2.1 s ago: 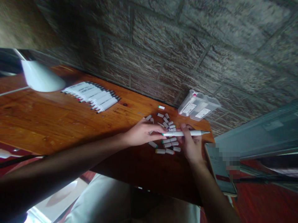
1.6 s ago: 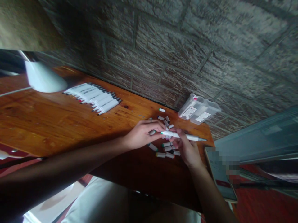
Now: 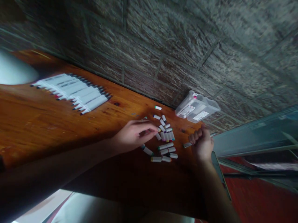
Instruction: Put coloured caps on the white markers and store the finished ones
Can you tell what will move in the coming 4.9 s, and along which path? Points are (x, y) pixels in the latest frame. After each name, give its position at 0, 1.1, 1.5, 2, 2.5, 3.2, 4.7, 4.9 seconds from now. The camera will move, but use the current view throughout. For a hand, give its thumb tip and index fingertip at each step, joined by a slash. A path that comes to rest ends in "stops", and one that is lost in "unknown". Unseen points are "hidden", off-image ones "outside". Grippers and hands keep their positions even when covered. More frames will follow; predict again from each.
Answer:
white marker with green end: (199, 140) (179, 139) (156, 111) (155, 119) (157, 130) (157, 135) (162, 135) (161, 134)
white and green marker cap: hidden hidden hidden (165, 138) (175, 134) (170, 138) (178, 138) (177, 136)
left hand: (157, 134)/(159, 134) (164, 148)/(167, 141) (152, 120)/(156, 117) (153, 123)/(155, 124) (157, 136)/(161, 132) (157, 143)/(163, 136) stops
right hand: (201, 124)/(202, 138) (180, 131)/(174, 140) (155, 147)/(155, 141) (167, 141)/(166, 136) (180, 135)/(180, 131) (173, 140)/(172, 135) (181, 135)/(178, 139) (183, 135)/(180, 137)

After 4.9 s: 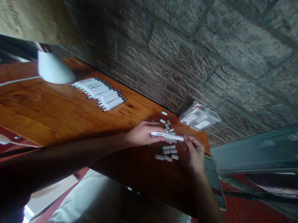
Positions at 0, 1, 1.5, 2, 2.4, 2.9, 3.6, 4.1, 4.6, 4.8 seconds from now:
white marker with green end: (166, 136) (203, 124) (204, 113) (196, 115) stops
white and green marker cap: (180, 138) (215, 132) hidden hidden hidden hidden hidden hidden hidden hidden
white uncapped marker: hidden hidden hidden hidden hidden (150, 108) (160, 116) (161, 115) (162, 117) (162, 115)
left hand: (165, 140)/(168, 134) (162, 126)/(164, 124) (161, 129)/(162, 130) (157, 125)/(157, 125) (121, 102)/(119, 101) (153, 110)/(152, 109) (161, 115)/(163, 110) (162, 115)/(162, 110) (164, 117)/(163, 113) (164, 116)/(161, 113)
right hand: (185, 137)/(183, 139) (220, 134)/(215, 137) (212, 103)/(212, 111) (184, 127)/(183, 133) (189, 129)/(184, 139) (188, 128)/(182, 137) (175, 130)/(172, 136) (172, 132)/(170, 131) (180, 128)/(176, 132) (179, 129)/(176, 129)

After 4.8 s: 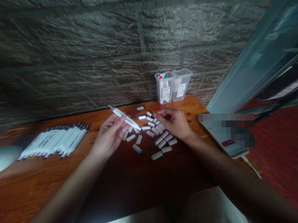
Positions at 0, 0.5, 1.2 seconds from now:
white uncapped marker: (125, 118) (131, 121) (134, 126)
left hand: (127, 118)/(125, 116) (132, 123)/(130, 118) (136, 128)/(134, 126)
right hand: (155, 116)/(155, 118) (149, 124)/(149, 121) (142, 137)/(144, 135)

